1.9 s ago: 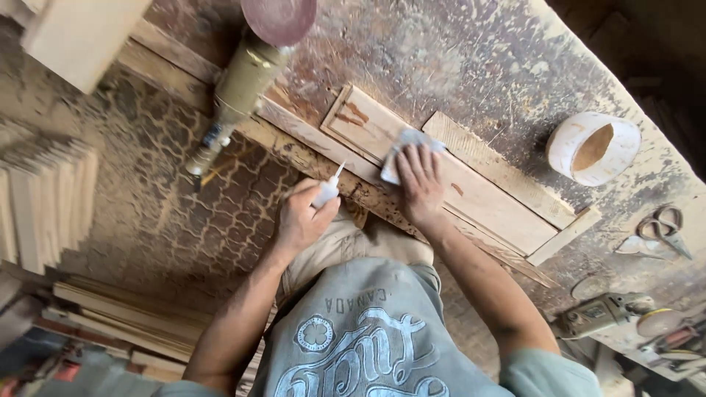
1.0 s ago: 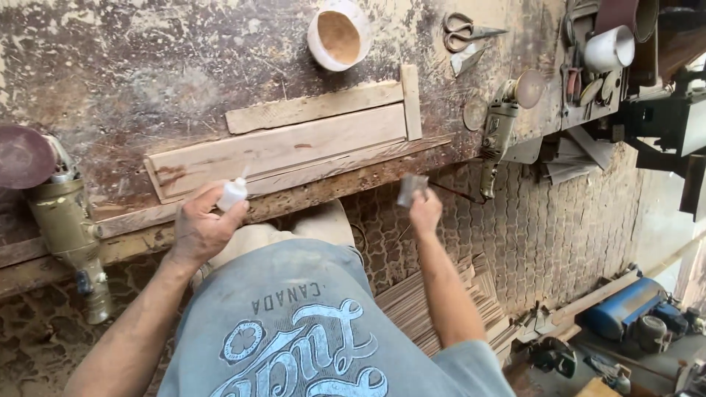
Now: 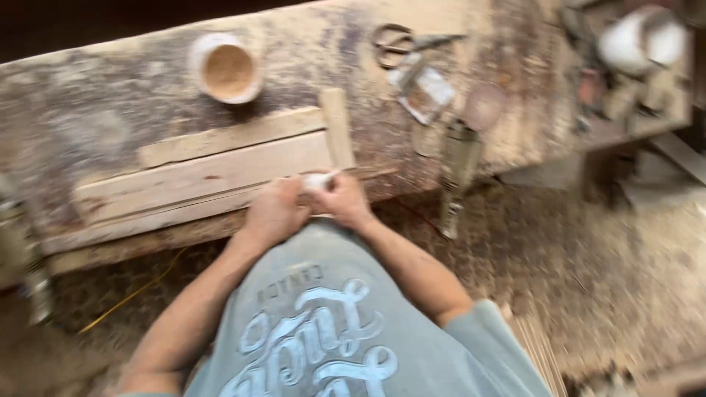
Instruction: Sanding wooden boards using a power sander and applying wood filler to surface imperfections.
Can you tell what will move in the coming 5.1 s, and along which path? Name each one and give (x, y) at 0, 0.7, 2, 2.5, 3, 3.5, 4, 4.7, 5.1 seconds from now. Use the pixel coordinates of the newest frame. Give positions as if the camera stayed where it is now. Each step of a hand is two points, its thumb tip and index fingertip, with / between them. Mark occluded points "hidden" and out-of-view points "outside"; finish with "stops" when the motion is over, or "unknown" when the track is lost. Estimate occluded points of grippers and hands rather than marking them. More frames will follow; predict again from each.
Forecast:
small white glue bottle: (317, 183) (416, 119) (410, 118) stops
power sander with yellow-rimmed disc: (13, 248) (13, 248) (85, 304) (157, 301) (129, 288) (146, 252) (115, 231) (150, 227) (139, 226)
left hand: (312, 204)/(301, 194) (151, 263)/(141, 264) outside/(21, 287) (114, 274)/(124, 294) (93, 263)/(82, 284) (154, 268)/(130, 265) (118, 257)/(92, 248) (139, 257)/(120, 245) (135, 252)/(112, 241)
right hand: (312, 185)/(317, 175) (411, 136)/(433, 132) (167, 310)/(160, 286) (239, 286)/(221, 265) (207, 284)/(188, 258) (226, 218)/(208, 189) (290, 175)/(286, 142) stops

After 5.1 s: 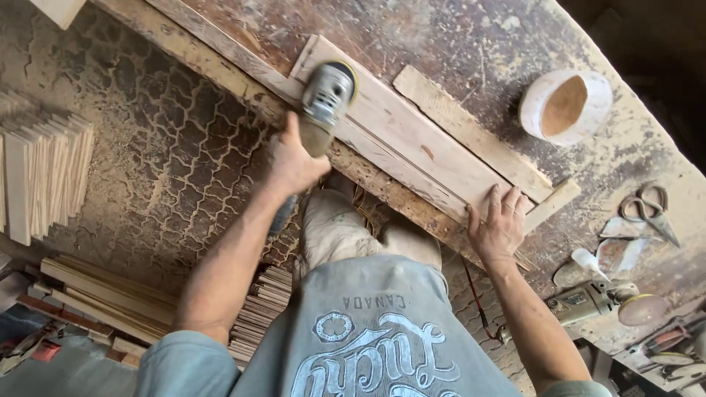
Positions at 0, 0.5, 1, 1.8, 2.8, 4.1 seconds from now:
power sander with yellow-rimmed disc: (320, 119) (299, 103) (440, 199) (326, 120) (341, 146) (209, 154)
pale wooden board with knots: (417, 140) (417, 140) (417, 140) (417, 140) (417, 140) (409, 123)
left hand: (320, 160)/(302, 122) (317, 146)/(288, 106) (425, 232)/(417, 196) (335, 161)/(308, 122) (344, 186)/(321, 146) (240, 189)/(207, 163)
right hand: (468, 207)/(497, 186) (469, 207)/(494, 188) (548, 239)/(568, 231) (516, 208)/(528, 216) (522, 206)/(529, 215) (356, 104)/(376, 62)

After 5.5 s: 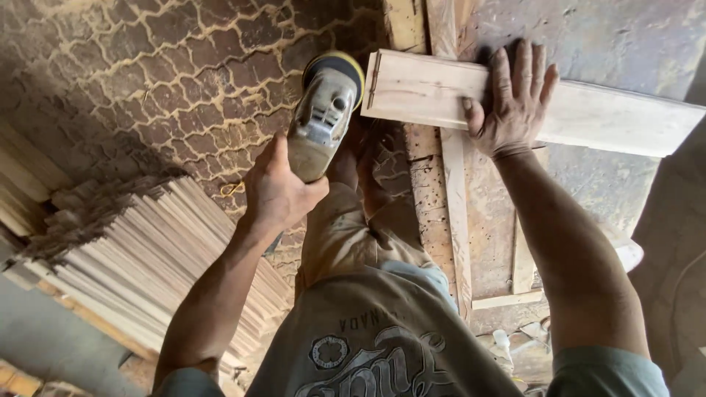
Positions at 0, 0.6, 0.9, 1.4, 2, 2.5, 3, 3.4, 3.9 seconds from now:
power sander with yellow-rimmed disc: (318, 135) (325, 119) (324, 116) (324, 115) (319, 119) (323, 142) stops
pale wooden board with knots: (535, 107) (538, 102) (537, 101) (540, 100) (543, 101) (543, 98) (542, 97) (545, 96) (551, 94)
left hand: (318, 176)/(291, 140) (325, 163)/(307, 125) (323, 161)/(305, 124) (324, 162)/(306, 128) (321, 166)/(303, 129) (327, 185)/(306, 155) stops

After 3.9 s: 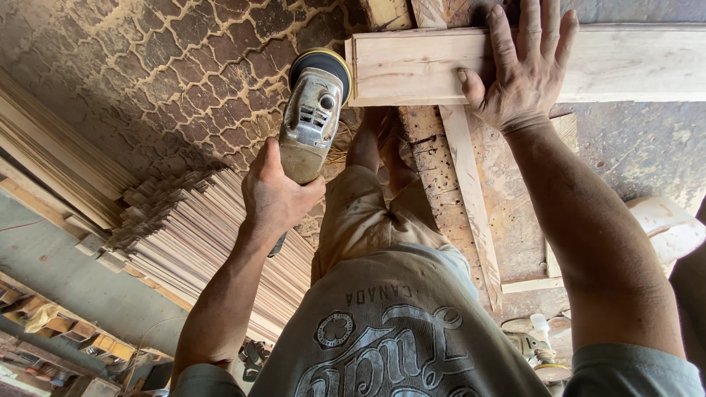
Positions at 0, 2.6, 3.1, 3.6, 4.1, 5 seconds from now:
power sander with yellow-rimmed disc: (307, 135) hidden outside outside outside outside
right hand: (458, 68)/(490, 2) (387, 196)/(398, 182) (262, 296)/(256, 264) (310, 366)/(318, 314) (304, 367)/(308, 352) (434, 335)/(425, 339)

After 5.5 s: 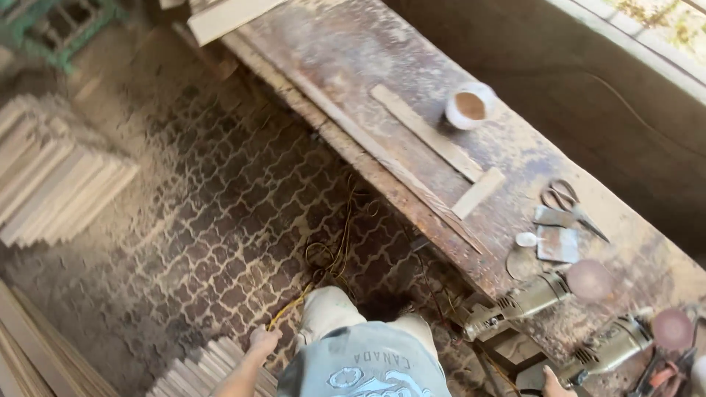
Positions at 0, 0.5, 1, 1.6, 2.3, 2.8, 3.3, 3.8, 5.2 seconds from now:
pale wooden board with knots: hidden hidden hidden outside outside outside outside outside (292, 29)
bundle of wooden boards: (232, 15) (232, 15) (232, 15) (232, 15) outside outside outside (310, 13) (303, 46)
left hand: (278, 332)/(267, 328) (265, 298)/(259, 293) (247, 261)/(252, 261) (195, 32)/(192, 35) outside outside outside outside (257, 4)/(271, 17)
right hand: (551, 361)/(557, 377) (424, 339)/(428, 335) (323, 152)/(331, 152) (235, 43)/(246, 49) outside/(281, 17) (272, 6)/(275, 14) (293, 4)/(277, 19) (296, 28)/(299, 41) (291, 58)/(288, 64)

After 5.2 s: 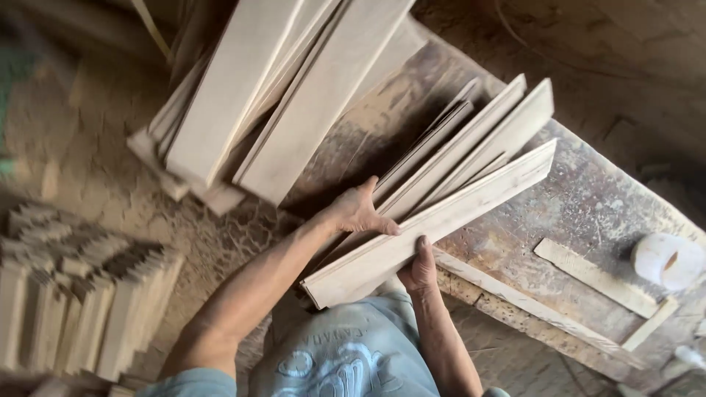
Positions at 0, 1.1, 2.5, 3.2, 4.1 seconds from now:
pale wooden board with knots: (432, 223) outside outside outside outside
bundle of wooden boards: (425, 201) outside outside outside outside
left hand: (399, 234)/(376, 180) outside outside outside outside
right hand: (424, 236)/(409, 228) outside outside outside outside

